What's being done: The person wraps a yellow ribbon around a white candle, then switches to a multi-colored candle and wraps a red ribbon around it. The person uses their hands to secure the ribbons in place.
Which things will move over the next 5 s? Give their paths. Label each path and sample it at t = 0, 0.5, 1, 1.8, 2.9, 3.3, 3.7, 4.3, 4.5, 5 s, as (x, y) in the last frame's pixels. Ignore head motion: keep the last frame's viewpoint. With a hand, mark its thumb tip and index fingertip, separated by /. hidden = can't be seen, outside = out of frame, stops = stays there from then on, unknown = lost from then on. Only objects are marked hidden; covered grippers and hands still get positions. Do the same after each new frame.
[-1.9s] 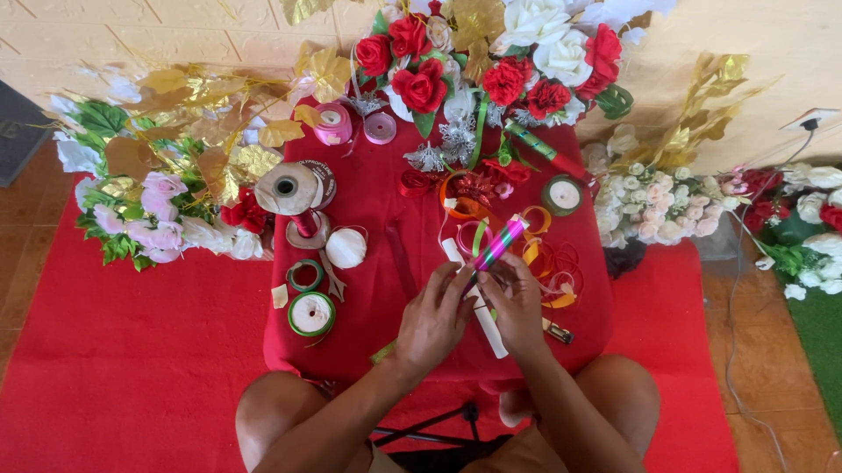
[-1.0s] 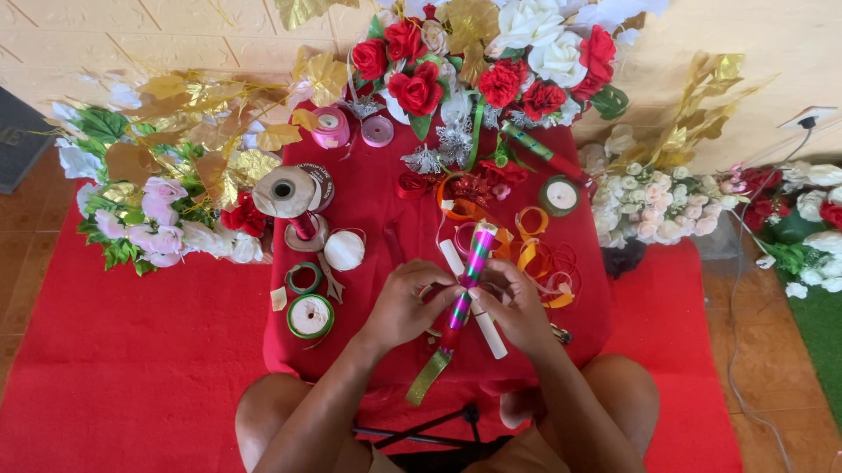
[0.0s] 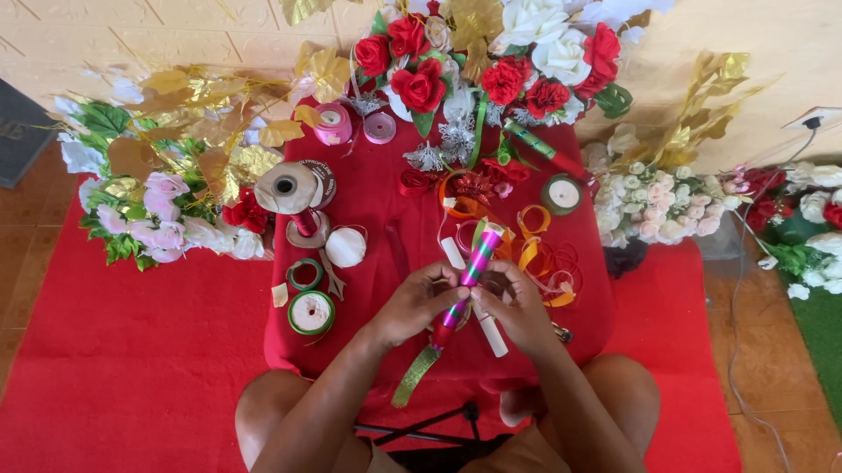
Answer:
pink and green striped candle: (466, 286) (379, 230) (309, 217) (457, 284) (464, 301) (467, 302) (468, 302) (467, 304) (468, 303) (462, 295)
thin red ribbon: (531, 279) (482, 254) (468, 247) (475, 283) (480, 290) (480, 290) (480, 290) (482, 287) stops
left hand: (464, 297)/(454, 293) (374, 234)/(366, 242) (303, 228)/(298, 229) (460, 280)/(449, 285) (465, 278)/(478, 276) (472, 288)/(483, 282) (470, 287)/(482, 281) (474, 293)/(483, 282) (474, 293)/(483, 281) (467, 284)/(478, 277)
right hand: (472, 294)/(478, 270) (558, 278)/(568, 250) (648, 274)/(669, 253) (468, 292)/(477, 266) (486, 295)/(479, 286) (483, 294)/(476, 284) stops

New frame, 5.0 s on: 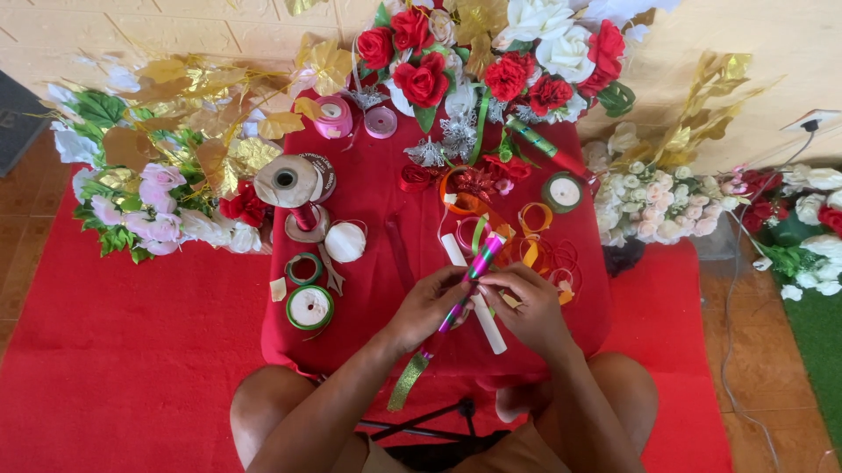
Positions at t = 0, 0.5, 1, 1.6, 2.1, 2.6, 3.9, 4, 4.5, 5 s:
pink and green striped candle: (463, 293) (451, 280) (447, 282) (452, 361) (433, 311) (425, 278) (447, 294) (449, 294) (457, 307) (453, 349)
thin red ribbon: (479, 281) (473, 273) (483, 275) (479, 323) (470, 311) (465, 300) (482, 288) (480, 288) (488, 290) (485, 318)
left hand: (468, 282)/(478, 275) (452, 269)/(461, 260) (444, 278)/(458, 263) (470, 374)/(476, 357) (452, 318)/(453, 301) (445, 283)/(442, 266) (448, 279)/(452, 271) (448, 283)/(457, 273) (450, 296)/(473, 290) (463, 353)/(477, 331)
right hand: (483, 286)/(479, 279) (484, 284)/(478, 276) (501, 285)/(500, 280) (482, 304)/(485, 308) (478, 320)/(475, 316) (482, 316)/(475, 313) (499, 291)/(494, 290) (496, 294)/(491, 293) (501, 294)/(497, 297) (494, 304)/(492, 307)

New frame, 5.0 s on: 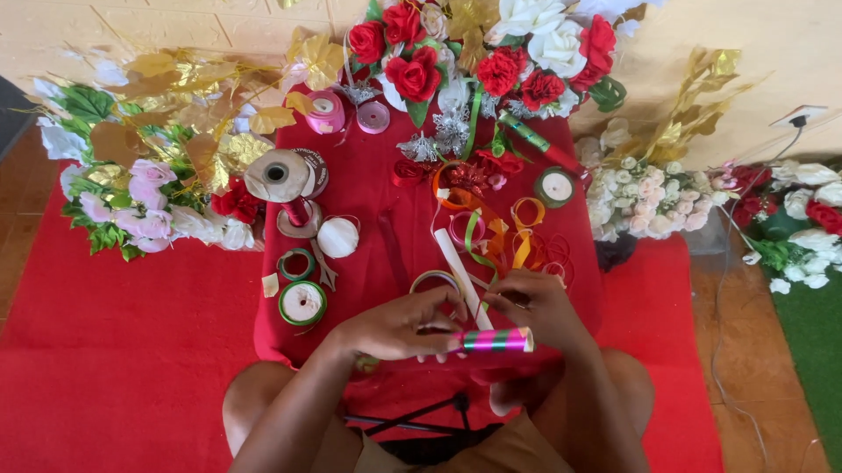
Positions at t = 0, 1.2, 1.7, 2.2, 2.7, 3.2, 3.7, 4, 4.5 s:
pink and green striped candle: (445, 342) (416, 277) (425, 276) (440, 281) (450, 324) (429, 322) (423, 278) (436, 280) (442, 285)
thin red ribbon: (476, 310) (456, 292) (463, 279) (473, 277) (474, 303) (458, 314) (453, 290) (463, 276) (467, 274)
left hand: (454, 345)/(468, 324) (433, 280)/(428, 265) (432, 260)/(433, 249) (442, 266)/(448, 253) (456, 331)/(464, 309) (446, 336)/(447, 309) (439, 285)/(432, 270) (446, 272)/(439, 260) (450, 273)/(452, 266)
right hand: (485, 297)/(483, 299) (471, 307)/(468, 309) (480, 290)/(475, 289) (488, 283)/(484, 285) (476, 293)/(474, 298) (466, 309)/(468, 313) (468, 305)/(462, 307) (478, 289)/(472, 292) (482, 282)/(475, 285)

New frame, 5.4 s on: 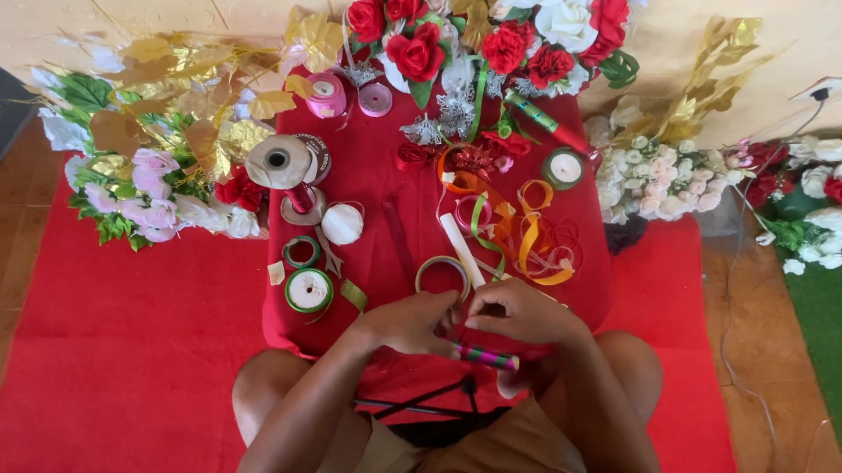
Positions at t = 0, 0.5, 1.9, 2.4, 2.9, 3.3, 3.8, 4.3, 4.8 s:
pink and green striped candle: (445, 347) (429, 284) (453, 273) (460, 291) (440, 321) (438, 298) (434, 265) (431, 257) (431, 254)
thin red ribbon: (463, 334) (459, 286) (478, 265) (477, 283) (467, 311) (458, 296) (460, 273) (459, 269) (461, 266)
left hand: (460, 360)/(457, 323) (444, 294)/(440, 276) (456, 262)/(456, 261) (459, 288)/(466, 278) (461, 329)/(462, 316) (452, 306)/(452, 293) (447, 273)/(446, 248) (449, 261)/(444, 239) (449, 261)/(445, 244)
right hand: (467, 324)/(468, 326) (472, 298)/(469, 303) (486, 270)/(481, 275) (485, 280)/(480, 284) (476, 293)/(476, 302) (468, 299)/(468, 303) (470, 290)/(465, 291) (472, 286)/(465, 285) (478, 284)/(470, 282)

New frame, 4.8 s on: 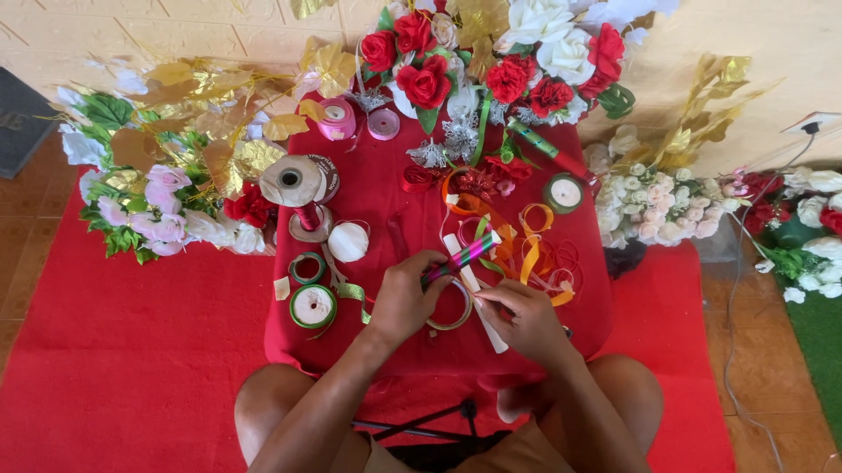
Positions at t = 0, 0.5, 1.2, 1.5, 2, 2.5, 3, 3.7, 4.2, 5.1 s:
pink and green striped candle: (435, 272) (439, 266) (447, 278) (453, 279) (462, 288) (467, 348) (447, 328) (459, 283) (466, 286) (467, 294)
thin red ribbon: (464, 284) (469, 279) (475, 275) (476, 274) (480, 282) (482, 336) (470, 323) (473, 271) stops
left hand: (453, 278)/(449, 262) (450, 273)/(444, 256) (453, 273)/(446, 258) (458, 284)/(452, 259) (460, 298)/(465, 271) (462, 359)/(481, 340) (458, 338)/(469, 309) (464, 286)/(458, 261) (467, 296)/(474, 265) (465, 281)/(465, 267)
right hand: (480, 302)/(473, 300) (484, 294)/(479, 292) (491, 289)/(486, 288) (495, 286)/(490, 286) (494, 287)/(489, 289) (485, 318)/(486, 323) (480, 320)/(479, 322) (487, 285)/(486, 282) stops

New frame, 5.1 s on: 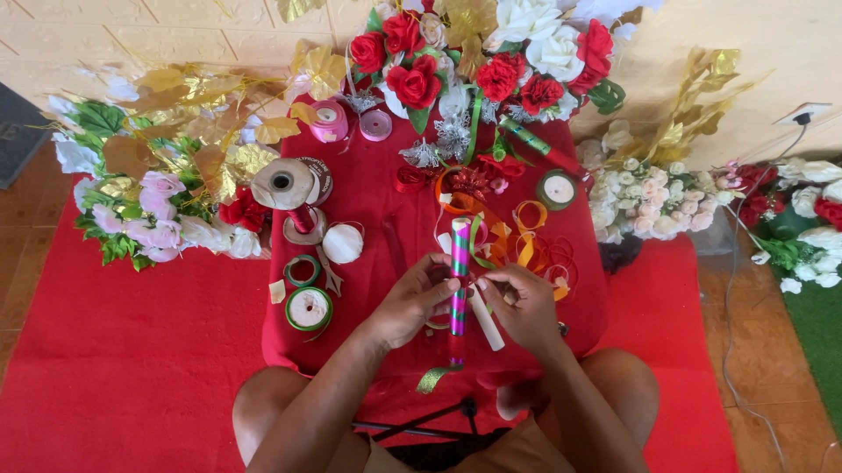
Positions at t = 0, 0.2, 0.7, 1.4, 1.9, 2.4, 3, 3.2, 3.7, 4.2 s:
pink and green striped candle: (459, 293) (459, 292) (463, 297) (459, 279) (457, 275) (459, 284) (456, 288) (455, 290) (458, 296) (465, 313)
thin red ribbon: (468, 273) (471, 281) (480, 285) (488, 283) (477, 277) (477, 292) (473, 291) (474, 291) (477, 290) (481, 295)
left hand: (457, 280)/(457, 266) (463, 287)/(464, 266) (470, 315)/(471, 287) (460, 295)/(459, 269) (458, 288)/(452, 265) (460, 298)/(460, 271) (466, 305)/(468, 280) (467, 306)/(468, 281) (465, 314)/(471, 288) (475, 332)/(479, 308)
right hand: (481, 283)/(481, 283) (486, 280)/(485, 280) (494, 280)/(494, 279) (531, 291)/(506, 288) (487, 295)/(491, 273) (488, 299)/(483, 283) (485, 302)/(480, 292) (489, 300)/(486, 293) (497, 290)/(494, 281) (494, 292)/(495, 277)

